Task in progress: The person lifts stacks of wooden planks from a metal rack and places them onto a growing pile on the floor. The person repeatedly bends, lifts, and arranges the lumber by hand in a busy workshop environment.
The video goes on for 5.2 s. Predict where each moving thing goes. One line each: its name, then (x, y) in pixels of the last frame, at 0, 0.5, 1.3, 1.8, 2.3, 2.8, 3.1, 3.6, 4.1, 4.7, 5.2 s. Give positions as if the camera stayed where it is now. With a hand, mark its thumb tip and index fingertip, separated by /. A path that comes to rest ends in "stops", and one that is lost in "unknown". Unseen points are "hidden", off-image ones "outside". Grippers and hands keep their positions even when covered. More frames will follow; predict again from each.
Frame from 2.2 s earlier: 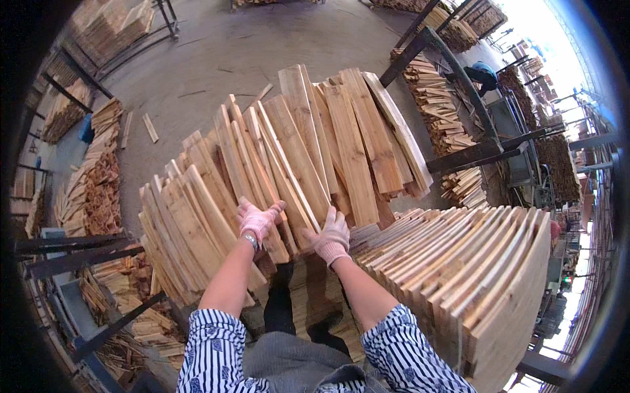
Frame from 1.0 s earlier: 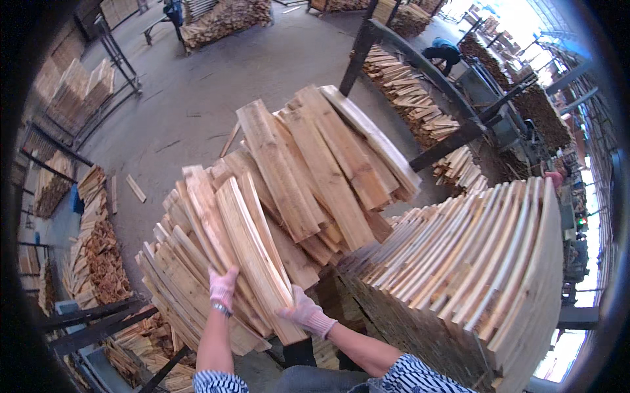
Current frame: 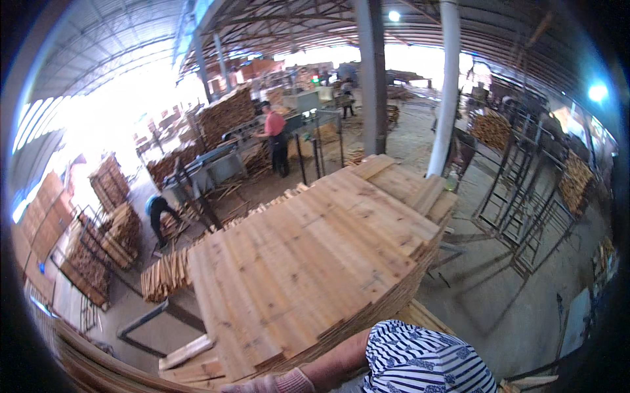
bundle of wooden planks: (98, 368) (204, 224) (311, 251) (310, 255) (304, 259) (297, 248) (295, 249) (293, 251) (315, 257) (299, 161) (355, 175)
small bunch of pale planks: hidden hidden (396, 180) (401, 196) (405, 185) (417, 182) (416, 188) (425, 178) (414, 179) stops
left hand: outside/(174, 384) (210, 302)/(185, 286) (284, 227)/(289, 229) (285, 236)/(288, 238) (279, 241)/(285, 239) (283, 241)/(276, 240) unknown
right hand: outside (306, 287)/(303, 219) (398, 174)/(388, 166) (388, 201)/(393, 176) (400, 192)/(399, 170) (410, 191)/(409, 172) (415, 194)/(411, 175) (415, 180)/(415, 173) (379, 190)/(380, 176) (314, 215)/(325, 157) (381, 182)/(374, 149)

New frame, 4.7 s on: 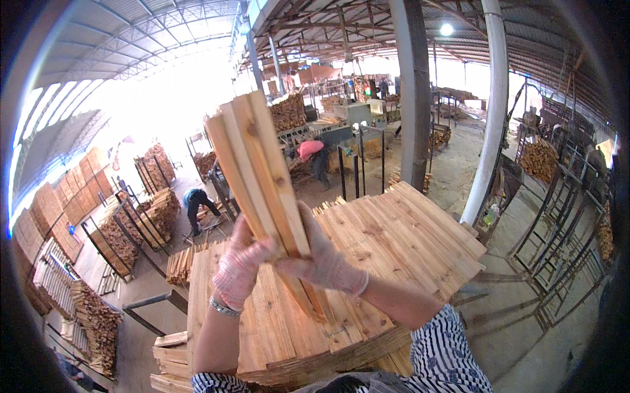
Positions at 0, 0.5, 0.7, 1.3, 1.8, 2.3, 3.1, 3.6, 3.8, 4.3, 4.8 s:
bundle of wooden planks: (268, 201) (318, 227) hidden hidden hidden hidden hidden hidden hidden hidden hidden
pale wooden plank: hidden (305, 236) (283, 276) (223, 311) (225, 342) (253, 392) (269, 368) (125, 313) (268, 290) (248, 248) (250, 249)
reddish knotty wooden plank: hidden hidden (268, 270) (211, 316) (214, 352) outside (279, 376) (282, 357) (283, 349) (285, 328) (285, 328)
orange-edged wooden plank: hidden (343, 212) (396, 261) (416, 293) (421, 308) (439, 312) (478, 250) (394, 253) (401, 256) stops
tan wooden plank: hidden hidden hidden (420, 299) (424, 313) (437, 318) (473, 258) (394, 259) (402, 262) stops
left hand: (271, 238)/(260, 203) (303, 214)/(307, 196) (263, 232)/(274, 229) (184, 274)/(208, 274) (172, 313)/(195, 302) (209, 391)/(218, 384) (254, 369)/(247, 362) (170, 351)/(152, 328) (261, 332)/(241, 292) (265, 267)/(253, 237) (271, 258)/(263, 234)
right hand: (274, 258)/(304, 197) (337, 244)/(351, 198) (414, 258)/(430, 238) (435, 281)/(446, 288) (436, 287)/(446, 292) (448, 293)/(446, 290) (466, 225)/(487, 206) (408, 275)/(396, 245) (406, 276)/(394, 247) (416, 279)/(404, 249) (416, 271)/(405, 244)

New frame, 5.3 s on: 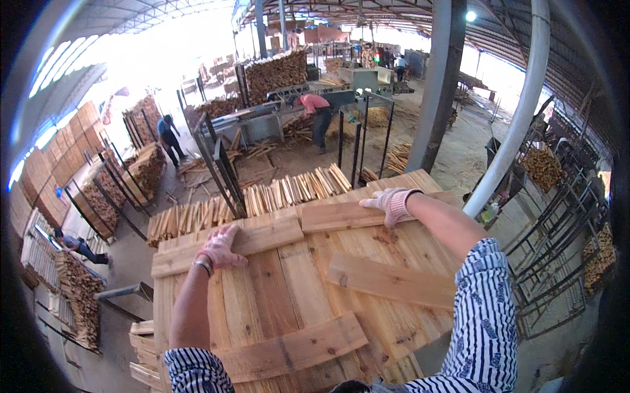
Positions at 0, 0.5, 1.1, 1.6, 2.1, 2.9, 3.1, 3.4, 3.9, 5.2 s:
reddish knotty wooden plank: (276, 356) (276, 356) (255, 360) (249, 366) (262, 376) outside stops
orange-edged wooden plank: (379, 211) (375, 200) (368, 188) stops
tan wooden plank: (404, 283) (404, 283) (407, 272) (405, 277) (431, 298) (423, 332) stops
left hand: (242, 264)/(233, 227) (248, 264)/(237, 228) (285, 375)/(265, 339) (269, 386)/(252, 347) outside/(252, 358) outside outside outside outside outside
right hand: (390, 226)/(362, 205) (353, 217)/(349, 204) (431, 303)/(429, 268) (437, 298)/(423, 266) (466, 298)/(442, 276) outside outside outside outside outside

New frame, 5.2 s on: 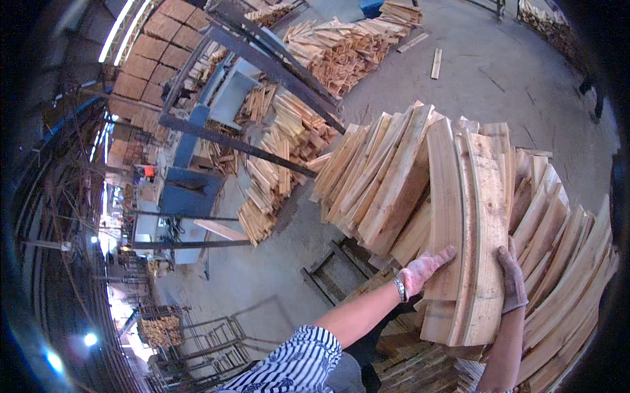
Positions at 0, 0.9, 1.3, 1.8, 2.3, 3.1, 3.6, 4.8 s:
thick bundle of wide wooden planks: (471, 231) (486, 323) hidden hidden hidden hidden hidden hidden
left hand: (444, 253)/(446, 249) (434, 317)/(438, 283) unknown
right hand: (498, 251)/(499, 235) outside/(463, 369) unknown

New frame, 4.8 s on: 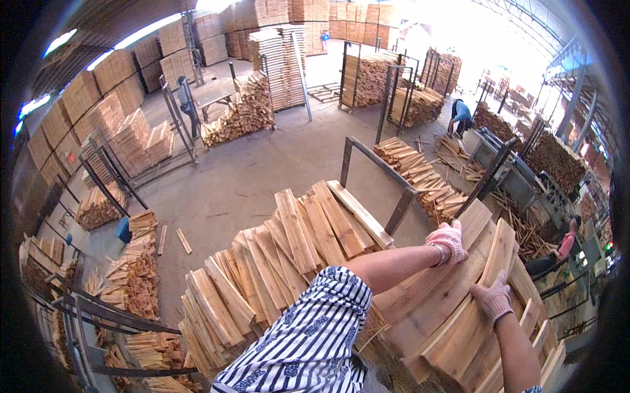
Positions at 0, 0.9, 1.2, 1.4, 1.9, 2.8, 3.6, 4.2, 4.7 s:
thick bundle of wide wooden planks: (448, 290) (447, 291) (450, 284) (449, 290) (467, 299) (474, 281) (478, 271) (461, 284) (463, 305)
left hand: (462, 256)/(451, 223) (449, 246)/(446, 233) (453, 244)/(449, 226) (452, 246)/(446, 237) (462, 251)/(459, 237) (465, 237)/(461, 219) (470, 240)/(465, 228) (450, 237)/(445, 229) (454, 248)/(440, 232)
right hand: (472, 291)/(507, 271) (483, 306)/(498, 300) (499, 313)/(520, 307) (491, 356)/(518, 348) (513, 329)/(527, 323) (518, 323)/(530, 314) (523, 338)/(534, 326) (517, 344)/(533, 335) (515, 383)/(533, 377)

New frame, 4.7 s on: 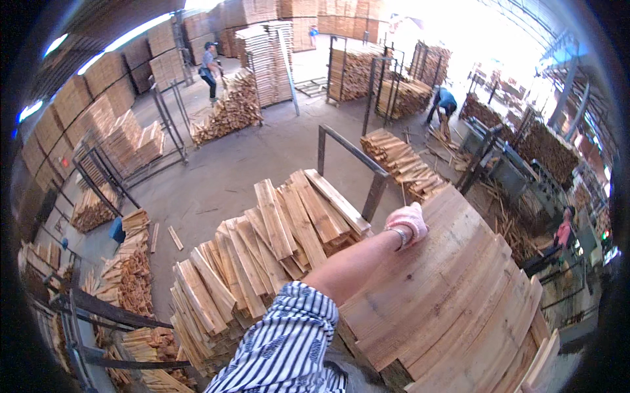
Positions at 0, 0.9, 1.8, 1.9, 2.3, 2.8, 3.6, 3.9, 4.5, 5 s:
thick bundle of wide wooden planks: (438, 290) (430, 279) (434, 281) (437, 281) (433, 281) (428, 276) (444, 295) (440, 291) (435, 295) (427, 246)
small bunch of light wooden planks: (539, 364) (539, 364) (515, 392) (514, 382) (515, 392) (513, 392) (541, 351) hidden hidden hidden
left hand: (425, 229)/(411, 214) (408, 203)/(403, 193) (404, 198)/(398, 187) (403, 195)/(397, 184) (400, 193)/(393, 188) (395, 190)/(386, 184) (424, 211)/(408, 210) (426, 212)/(408, 211) (430, 210)/(420, 203) (363, 286)/(373, 275)
right hand: (502, 377)/(523, 372) (511, 343)/(526, 340) (513, 372)/(535, 369) (512, 361)/(535, 353) (512, 378)/(529, 373) (521, 372)/(530, 376) (528, 278)/(531, 279) (526, 285)/(534, 280) (385, 270)/(392, 227) (248, 214)/(256, 204)

